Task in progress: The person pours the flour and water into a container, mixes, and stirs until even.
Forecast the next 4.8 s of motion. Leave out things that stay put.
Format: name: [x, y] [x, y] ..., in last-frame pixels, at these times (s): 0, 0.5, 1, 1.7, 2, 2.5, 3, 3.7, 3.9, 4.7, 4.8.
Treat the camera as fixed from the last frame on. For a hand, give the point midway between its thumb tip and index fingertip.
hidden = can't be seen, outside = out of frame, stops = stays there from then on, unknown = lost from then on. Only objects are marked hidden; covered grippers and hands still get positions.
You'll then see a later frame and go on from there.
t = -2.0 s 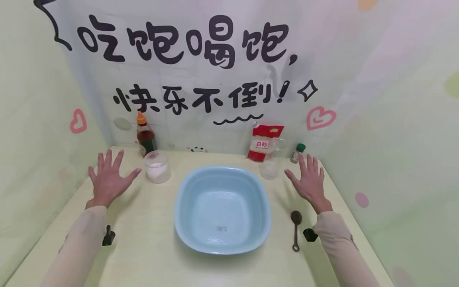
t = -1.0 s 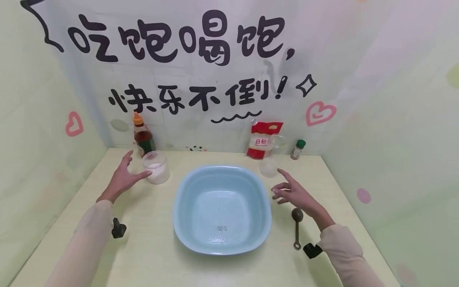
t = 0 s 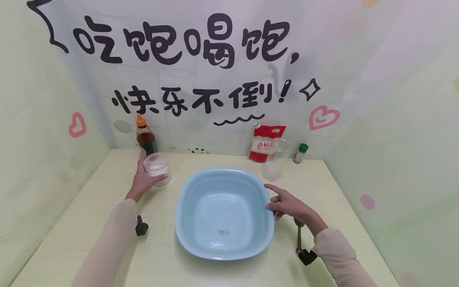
clear plastic jar of flour: [158, 170] [158, 169] [159, 168] [160, 163] [164, 160] [180, 161] [196, 166] [210, 170] [212, 172] [218, 175] [217, 175]
left hand: [154, 164] [156, 162] [156, 162] [159, 158] [165, 158] [183, 161] [201, 167] [218, 179] [221, 182] [226, 187] [226, 187]

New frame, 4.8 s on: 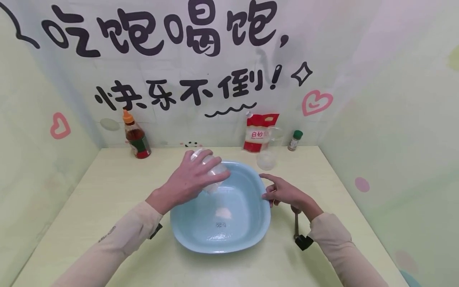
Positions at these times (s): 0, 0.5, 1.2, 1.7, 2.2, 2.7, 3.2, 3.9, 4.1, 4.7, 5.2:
clear plastic jar of flour: [209, 170] [211, 170] [208, 168] [208, 167] [208, 167] [210, 168] [210, 167] [213, 170] [216, 168] [214, 169] [189, 154]
left hand: [219, 181] [220, 181] [218, 181] [218, 180] [219, 180] [221, 180] [220, 179] [222, 181] [225, 180] [222, 177] [191, 152]

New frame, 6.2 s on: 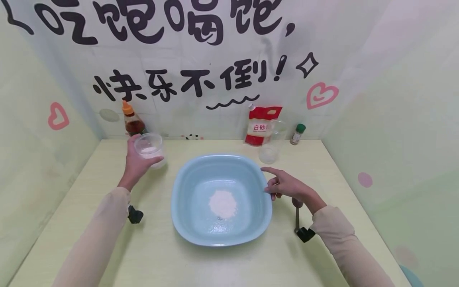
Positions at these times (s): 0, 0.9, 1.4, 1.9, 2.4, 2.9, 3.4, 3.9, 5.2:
left hand: [149, 145] [148, 151] [141, 152] [177, 190] stops
right hand: [263, 180] [264, 181] [264, 181] [264, 180] [276, 159] [284, 138] [280, 135] [277, 134] [277, 130]

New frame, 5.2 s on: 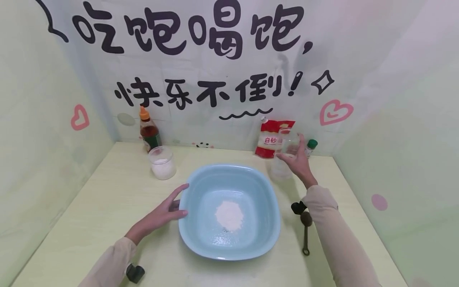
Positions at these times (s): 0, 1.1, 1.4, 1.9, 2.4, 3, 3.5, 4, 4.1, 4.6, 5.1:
tall clear plastic water cup: [286, 154] [277, 159] [274, 163] [268, 173] [266, 181] [268, 184] [268, 187] [265, 189] [264, 189] [263, 191] [262, 192]
right hand: [289, 142] [274, 148] [270, 155] [262, 166] [258, 177] [260, 181] [260, 185] [257, 188] [256, 189] [254, 191] [253, 192]

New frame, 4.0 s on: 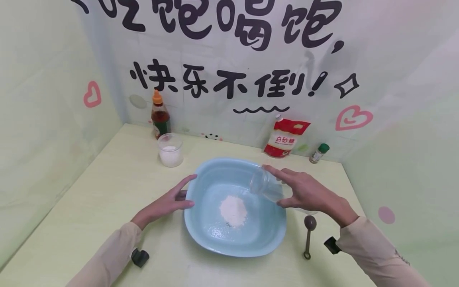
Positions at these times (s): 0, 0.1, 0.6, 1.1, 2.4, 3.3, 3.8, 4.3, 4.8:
tall clear plastic water cup: [283, 190] [283, 190] [281, 191] [279, 193] [275, 194] [283, 199] [281, 200] [277, 200] [274, 199]
right hand: [272, 188] [271, 188] [268, 191] [267, 191] [263, 192] [271, 198] [269, 199] [264, 198] [261, 198]

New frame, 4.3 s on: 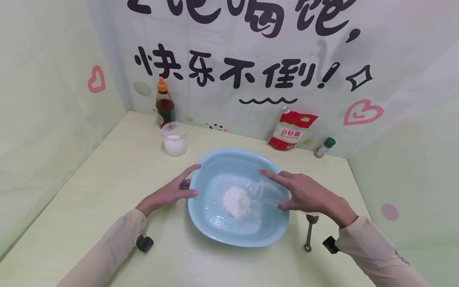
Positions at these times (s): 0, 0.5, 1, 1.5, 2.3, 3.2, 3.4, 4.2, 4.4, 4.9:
tall clear plastic water cup: [283, 194] [280, 192] [281, 189] [286, 188] [285, 185] [285, 187] [288, 189] [284, 187] [282, 185] [285, 180]
right hand: [270, 191] [267, 191] [268, 188] [276, 187] [273, 183] [272, 186] [276, 188] [272, 187] [270, 184] [271, 178]

